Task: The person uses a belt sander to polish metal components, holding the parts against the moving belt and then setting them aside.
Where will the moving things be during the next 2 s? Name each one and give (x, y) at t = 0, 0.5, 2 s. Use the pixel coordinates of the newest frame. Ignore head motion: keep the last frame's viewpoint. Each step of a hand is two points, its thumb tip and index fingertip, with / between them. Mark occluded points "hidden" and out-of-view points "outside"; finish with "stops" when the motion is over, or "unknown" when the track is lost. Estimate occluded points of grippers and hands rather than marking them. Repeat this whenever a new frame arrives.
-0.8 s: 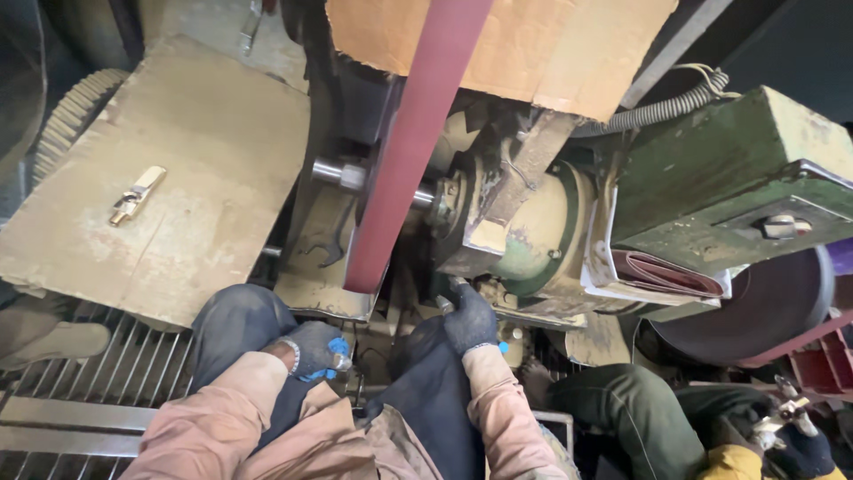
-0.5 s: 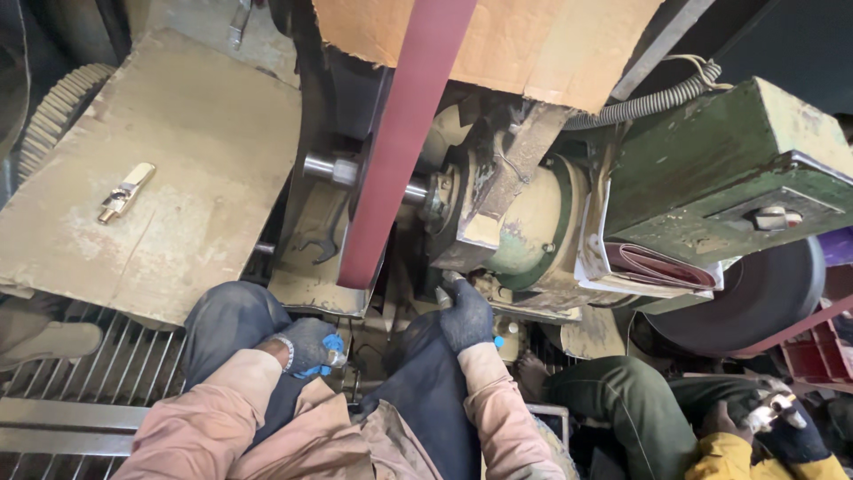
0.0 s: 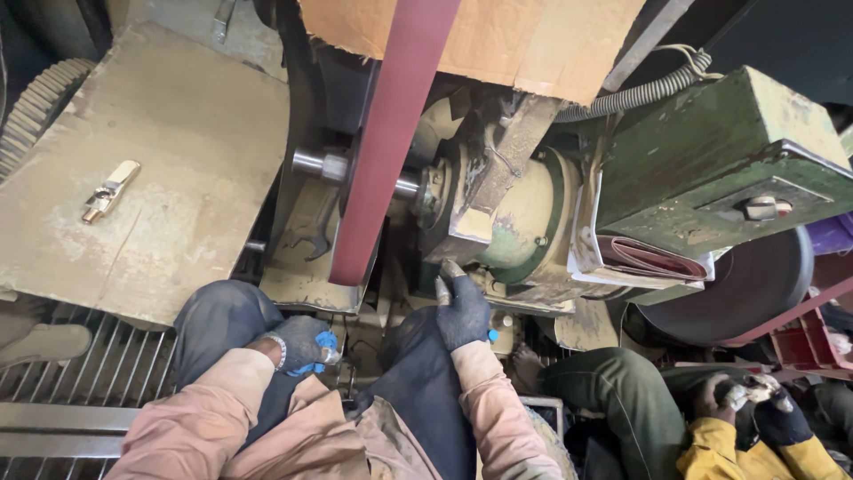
small shiny metal part: (331, 356) (330, 356) (322, 334)
left hand: (333, 358)/(325, 345) (334, 357)/(326, 345) (329, 333)/(324, 328)
right hand: (439, 282)/(446, 264) (434, 283)/(439, 265) (426, 291)/(432, 275)

